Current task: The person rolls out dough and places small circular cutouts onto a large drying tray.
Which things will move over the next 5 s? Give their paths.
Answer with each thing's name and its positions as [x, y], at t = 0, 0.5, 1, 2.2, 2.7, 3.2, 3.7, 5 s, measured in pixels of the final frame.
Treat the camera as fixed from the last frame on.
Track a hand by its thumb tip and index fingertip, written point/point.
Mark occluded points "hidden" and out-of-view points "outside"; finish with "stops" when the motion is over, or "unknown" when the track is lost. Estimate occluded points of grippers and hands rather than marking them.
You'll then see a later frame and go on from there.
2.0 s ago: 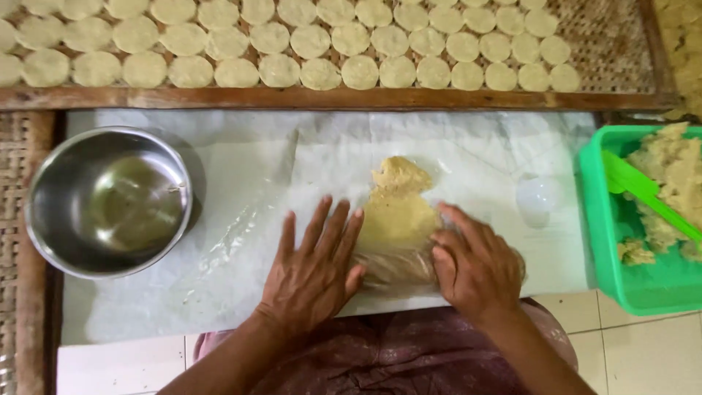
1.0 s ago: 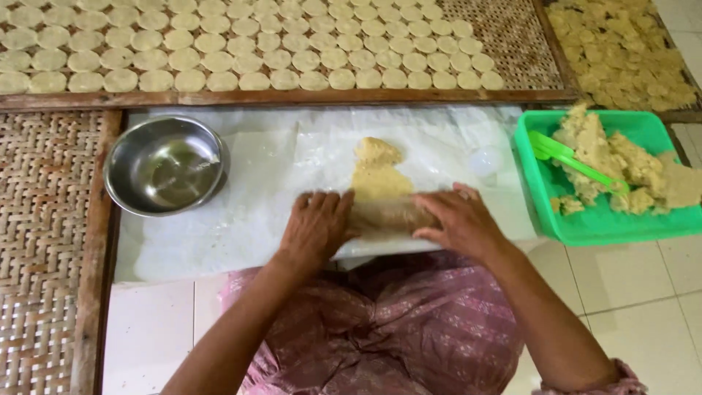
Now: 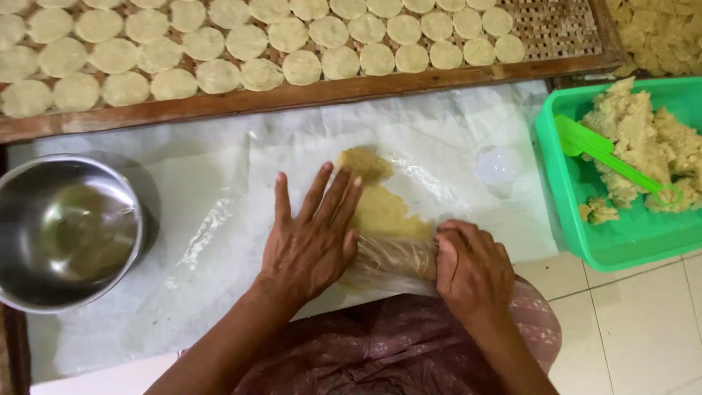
plastic-wrapped wooden rolling pin: [393, 261] [392, 218] [397, 282] [376, 208] [377, 223] [379, 248] [361, 292] [359, 232]
left hand: [354, 233]/[355, 180] [348, 172]/[356, 117] [361, 304]/[352, 256] [348, 202]/[323, 153] [350, 220]/[326, 176] [349, 270]/[333, 221] [311, 315]/[310, 266] [292, 196]/[272, 140]
right hand: [446, 240]/[441, 237] [447, 169]/[446, 176] [429, 297]/[447, 252] [422, 165]/[413, 131] [439, 191]/[436, 159] [432, 250]/[455, 203] [419, 298]/[407, 256] [383, 177]/[388, 146]

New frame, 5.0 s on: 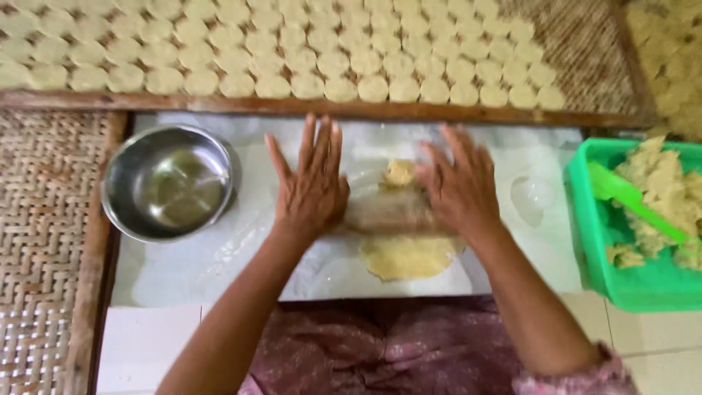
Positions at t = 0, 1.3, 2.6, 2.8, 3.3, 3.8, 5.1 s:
plastic-wrapped wooden rolling pin: [393, 215] [392, 199] [385, 179] [385, 194] [392, 208] [381, 216] [382, 250]
left hand: [340, 178]/[332, 129] [366, 180]/[355, 128] [351, 155]/[340, 108] [349, 179]/[329, 144] [373, 161]/[358, 111] [357, 194]/[349, 156] [360, 239]/[345, 203]
right hand: [419, 170]/[425, 145] [429, 181]/[429, 147] [419, 155]/[428, 124] [421, 177]/[433, 148] [424, 153]/[427, 120] [407, 179]/[410, 144] [413, 229]/[423, 187]

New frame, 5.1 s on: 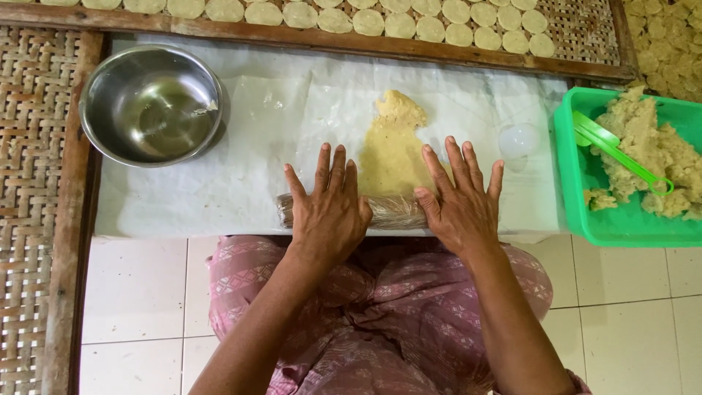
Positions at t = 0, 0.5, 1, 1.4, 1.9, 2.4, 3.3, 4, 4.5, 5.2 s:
plastic-wrapped wooden rolling pin: [384, 212] [384, 227] [416, 168] [410, 211] [428, 170] [436, 142] [425, 198] [409, 171] [404, 118] [417, 145]
left hand: [362, 199]/[346, 162] [363, 223]/[351, 178] [392, 186]/[399, 142] [400, 226]/[399, 177] [428, 135]/[439, 86] [430, 83]/[444, 26] [420, 203]/[402, 153] [372, 194]/[367, 137] [375, 95]/[372, 42] [387, 141]/[367, 98]
right hand: [417, 190]/[428, 149] [415, 232]/[420, 183] [460, 207]/[474, 156] [436, 239]/[457, 211] [478, 157]/[481, 157] [481, 97]/[487, 97] [468, 195]/[482, 157] [433, 185]/[454, 156] [451, 82]/[457, 88] [458, 104]/[444, 88]

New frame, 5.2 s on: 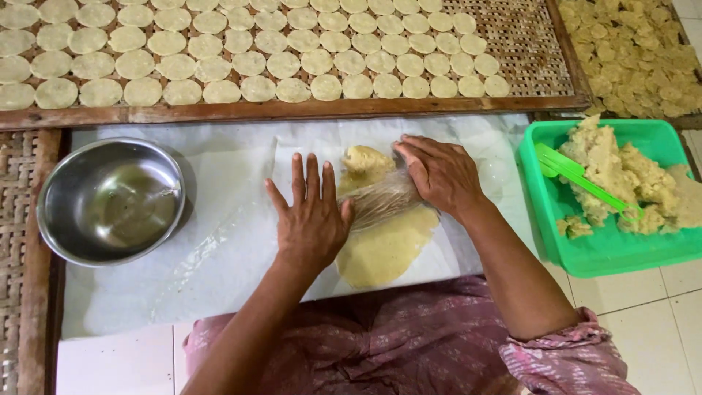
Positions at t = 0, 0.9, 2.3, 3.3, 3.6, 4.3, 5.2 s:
plastic-wrapped wooden rolling pin: [380, 201] [391, 232] [397, 249] [342, 211] [358, 251] [360, 227] [359, 268]
left hand: [350, 202]/[326, 164] [366, 253]/[348, 213] [348, 263]/[363, 224] [303, 247]/[290, 198] [314, 272]/[312, 221] [317, 211]/[302, 176] [326, 269]/[301, 228]
right hand: [412, 159]/[398, 144] [445, 210]/[441, 181] [442, 258]/[457, 224] [375, 252]/[373, 246] [410, 247]/[413, 224] [400, 197]/[387, 167] [407, 241]/[406, 204]

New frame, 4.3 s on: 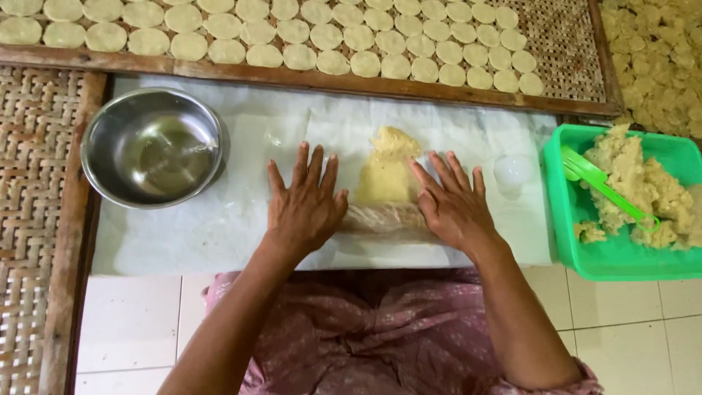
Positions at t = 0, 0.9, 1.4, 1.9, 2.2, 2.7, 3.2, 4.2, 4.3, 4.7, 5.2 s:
plastic-wrapped wooden rolling pin: [382, 218] [378, 259] [400, 230] [408, 261] [411, 235] [403, 187] [402, 209] [399, 225] [399, 225] [400, 233] [400, 247]
left hand: [342, 197]/[330, 161] [346, 256]/[325, 213] [349, 256]/[351, 200] [385, 281]/[374, 219] [377, 228]/[375, 181] [345, 145]/[360, 93] [355, 182]/[360, 131] [360, 209]/[344, 176] [360, 213]/[344, 178] [361, 226]/[343, 191] [371, 272]/[364, 214]
right hand: [426, 194]/[415, 162] [430, 238]/[431, 201] [452, 255]/[450, 206] [444, 269]/[452, 243] [457, 216]/[454, 218] [446, 142]/[450, 144] [436, 174]/[431, 146] [446, 202]/[439, 169] [445, 206]/[440, 171] [447, 218]/[441, 184] [428, 263]/[439, 217]

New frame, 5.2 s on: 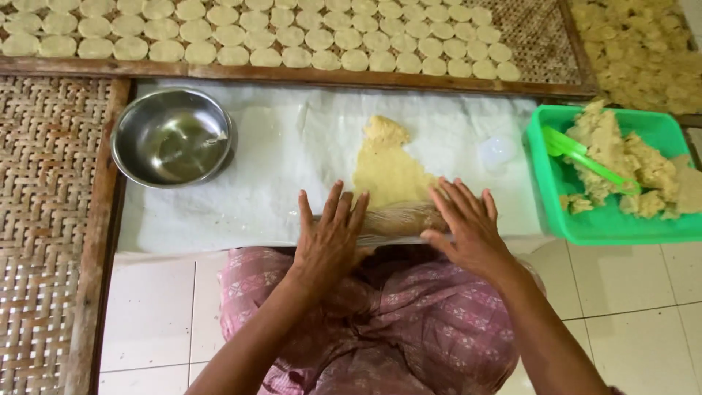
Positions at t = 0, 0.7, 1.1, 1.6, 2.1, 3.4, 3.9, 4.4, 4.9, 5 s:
plastic-wrapped wooden rolling pin: [397, 219] [401, 213] [411, 185] [416, 151] [411, 193] [382, 115] [387, 143] [388, 162] stops
left hand: [371, 244]/[361, 190] [369, 224]/[373, 181] [390, 167]/[380, 120] [379, 109]/[387, 60] [356, 216]/[374, 169] [352, 75]/[357, 20] [346, 128]/[323, 98] [354, 132]/[337, 90] [348, 134]/[339, 90] [349, 138]/[337, 98]
right hand: [425, 234]/[433, 189] [429, 240]/[439, 202] [450, 165]/[447, 157] [447, 114]/[449, 109] [441, 215]/[447, 170] [402, 78]/[407, 50] [404, 116]/[414, 82] [408, 132]/[409, 118] [416, 122]/[410, 98] [418, 129]/[414, 102]

